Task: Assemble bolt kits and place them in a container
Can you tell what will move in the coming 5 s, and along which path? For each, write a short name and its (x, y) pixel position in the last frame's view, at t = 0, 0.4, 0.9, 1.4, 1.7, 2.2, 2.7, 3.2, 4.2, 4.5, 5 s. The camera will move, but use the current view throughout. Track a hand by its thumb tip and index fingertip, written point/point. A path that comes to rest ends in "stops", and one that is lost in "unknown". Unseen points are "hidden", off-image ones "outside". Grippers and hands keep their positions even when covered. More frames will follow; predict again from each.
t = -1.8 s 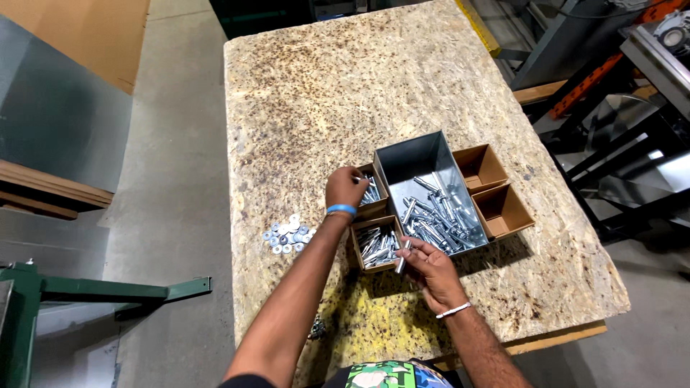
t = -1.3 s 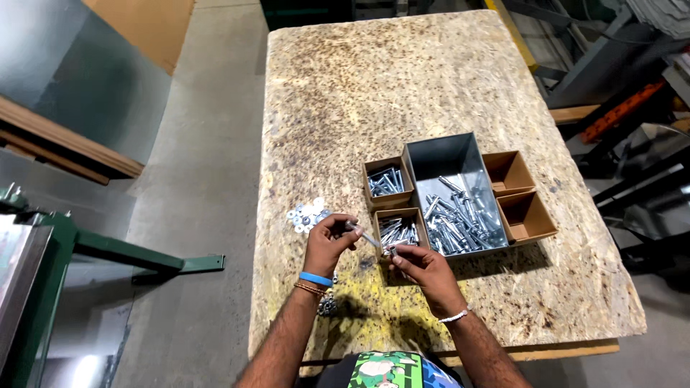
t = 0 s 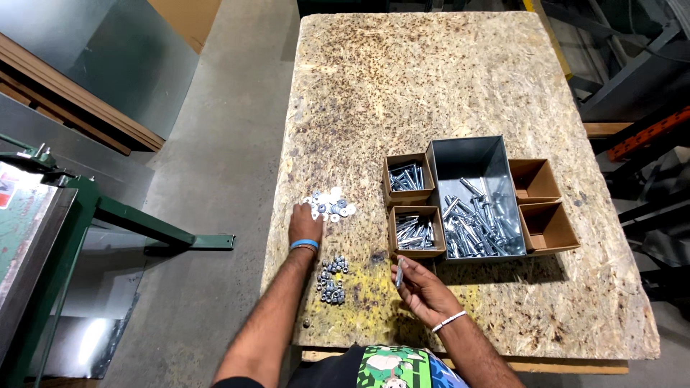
steel bolt: (399, 277) (406, 276) (406, 273) (404, 264) (401, 262) (404, 268) (404, 267) (408, 272) (398, 271) stops
flat washer: hidden hidden hidden (395, 252) (399, 262) (404, 267) (404, 266) (408, 272) (398, 271) (399, 269) (400, 266)
hex nut: hidden hidden hidden hidden hidden hidden hidden (367, 255) (396, 273) (394, 271) (391, 266)
left hand: (322, 215)/(311, 208) (320, 209)/(309, 209) (310, 210)/(313, 207) (389, 244)/(390, 251) (393, 255)/(389, 263) (354, 245)/(354, 243) (346, 265)/(344, 259) (370, 258)/(366, 250) (397, 277)/(400, 266) (396, 276)/(402, 271) (393, 267)/(391, 258)

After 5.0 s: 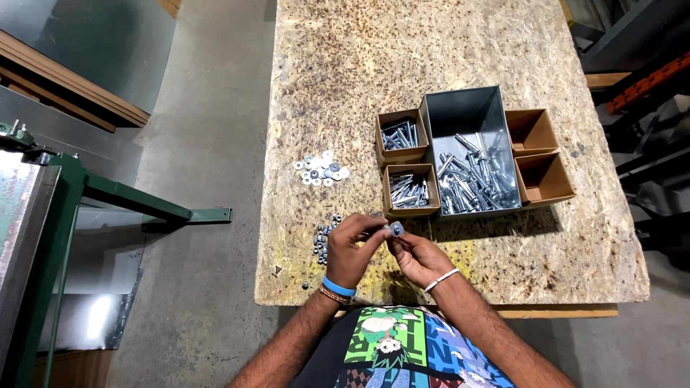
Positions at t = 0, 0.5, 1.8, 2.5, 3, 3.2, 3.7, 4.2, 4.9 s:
metal sleeve: hidden hidden (396, 229) (396, 228) (396, 228) (396, 227) (397, 227) (398, 226) (423, 213)
steel bolt: (397, 230) (396, 232) (393, 229) (393, 228) (393, 228) (393, 227) (394, 227) (396, 226) (421, 215)
flat washer: (397, 228) (396, 232) (392, 229) (392, 228) (392, 228) (392, 227) (393, 227) (395, 226) (417, 217)
hex nut: (387, 227) (394, 232) (388, 231) (388, 230) (389, 229) (389, 229) (390, 228) (392, 227) (415, 219)
left hand: (390, 228)/(387, 219) (394, 236)/(393, 227) (393, 235)/(385, 234) (397, 240)/(399, 236) (396, 238)/(404, 235) (397, 234)/(386, 225) (383, 240)/(399, 226) (395, 233)/(382, 237) (379, 237)/(397, 230)
right hand: (399, 230)/(393, 227) (402, 224)/(396, 222) (404, 223)/(404, 221) (406, 223)/(406, 222) (404, 224)/(404, 223) (404, 224)/(404, 222) (403, 223)/(404, 221) (405, 221)/(407, 220) (432, 198)/(439, 201)

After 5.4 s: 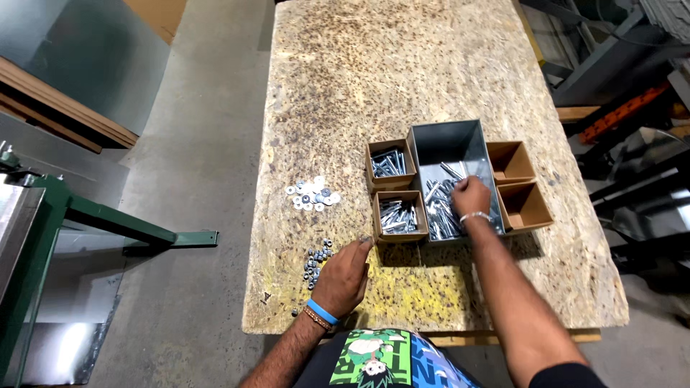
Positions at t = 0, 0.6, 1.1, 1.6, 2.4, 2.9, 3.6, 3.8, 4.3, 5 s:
metal sleeve: hidden hidden (393, 205) (429, 231) (369, 263) (376, 272) (382, 264) (382, 262) (379, 264) (382, 274)
steel bolt: hidden hidden hidden hidden (347, 226) (373, 265) (382, 267) (382, 265) (375, 263) (372, 267)
flat washer: hidden hidden hidden hidden hidden hidden (293, 193) (295, 198) (372, 263) (371, 266)
left hand: (365, 267)/(372, 246) (367, 252)/(372, 237) (389, 164)/(390, 162) (386, 160)/(385, 161) (355, 238)/(344, 204) (368, 245)/(374, 238) (302, 201)/(294, 198) (297, 203)/(296, 203) (371, 257)/(369, 249) (324, 248)/(320, 244)
right hand: (455, 186)/(459, 187) (388, 211)/(399, 205) (395, 210)/(397, 199) (439, 225)/(438, 217) (365, 260)/(361, 246) (371, 260)/(372, 236) (386, 260)/(382, 257) (386, 258)/(383, 257) (384, 255)/(383, 256) (379, 263)/(376, 264)

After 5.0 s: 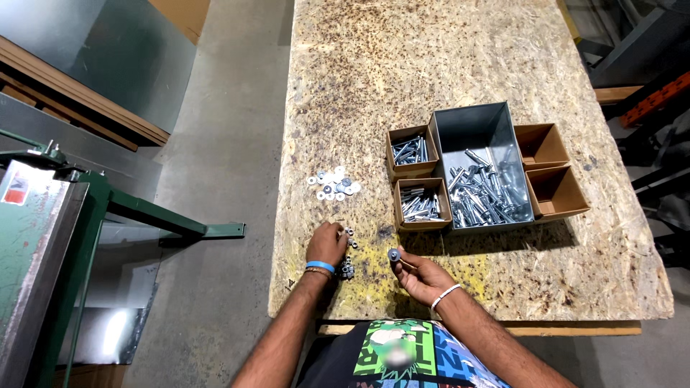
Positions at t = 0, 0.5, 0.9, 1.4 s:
hex nut: hidden (352, 227) (398, 250) (401, 250)
left hand: (346, 236)/(342, 233) (357, 231)/(353, 229) (400, 254)/(400, 247) (397, 252)/(404, 253)

